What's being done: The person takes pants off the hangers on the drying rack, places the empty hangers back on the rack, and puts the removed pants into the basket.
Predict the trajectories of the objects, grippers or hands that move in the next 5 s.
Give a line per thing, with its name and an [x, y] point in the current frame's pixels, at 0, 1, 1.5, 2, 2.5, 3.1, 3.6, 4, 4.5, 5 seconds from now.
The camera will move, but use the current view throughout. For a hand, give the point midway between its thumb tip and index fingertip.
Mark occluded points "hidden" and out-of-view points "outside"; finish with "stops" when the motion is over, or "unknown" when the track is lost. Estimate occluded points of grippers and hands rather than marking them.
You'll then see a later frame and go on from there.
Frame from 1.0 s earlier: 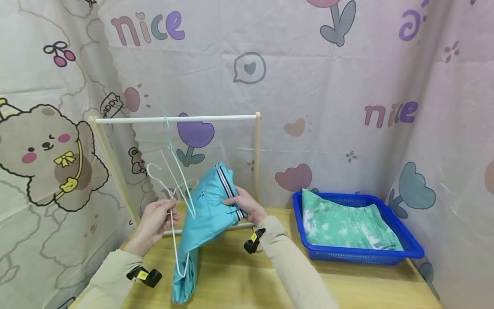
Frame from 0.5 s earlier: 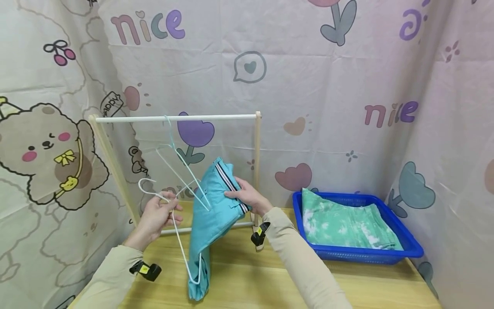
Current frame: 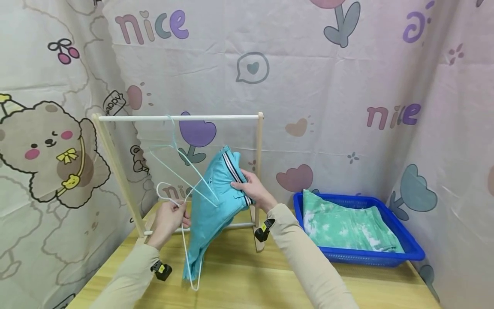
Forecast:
turquoise pants with striped waistband: [213, 206] [236, 192] [242, 192] [251, 199] [266, 203] [288, 202] [304, 203] [318, 194] [317, 182] [321, 182]
white wire hanger: [188, 225] [176, 217] [173, 211] stops
left hand: [178, 205] [164, 205] [160, 199] [157, 194] stops
right hand: [224, 177] [233, 165] [246, 163] [254, 168] [270, 166] [300, 162] [320, 161] [331, 155] [335, 148] [335, 151]

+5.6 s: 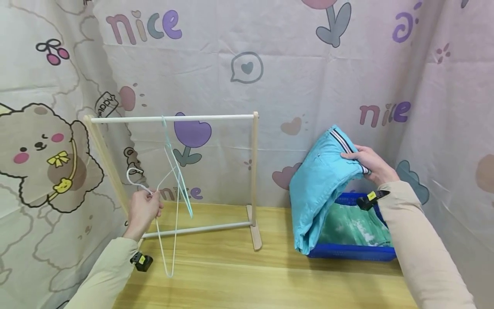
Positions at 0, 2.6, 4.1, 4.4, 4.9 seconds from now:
turquoise pants with striped waistband: [320, 182] [339, 218] [351, 219] stops
white wire hanger: [164, 209] [164, 207] [155, 193] [151, 188] [145, 183]
left hand: [150, 193] [148, 191] [140, 183] [136, 176] [134, 169]
right hand: [340, 150] [382, 219] [299, 200] [283, 197] [262, 189]

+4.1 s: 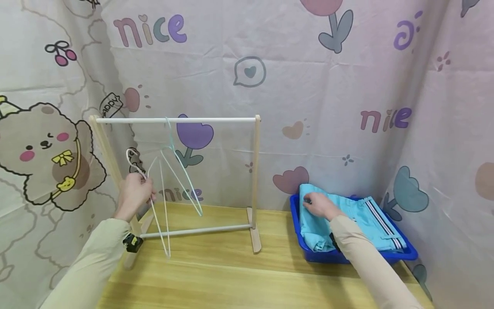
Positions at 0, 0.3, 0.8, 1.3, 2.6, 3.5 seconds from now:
white wire hanger: [157, 193] [153, 188] [148, 183] [146, 177] [134, 166] hidden
left hand: [142, 183] [139, 176] [137, 168] [133, 160] [128, 151] unknown
right hand: [299, 203] [283, 200] [263, 192] [250, 177] [250, 178] unknown

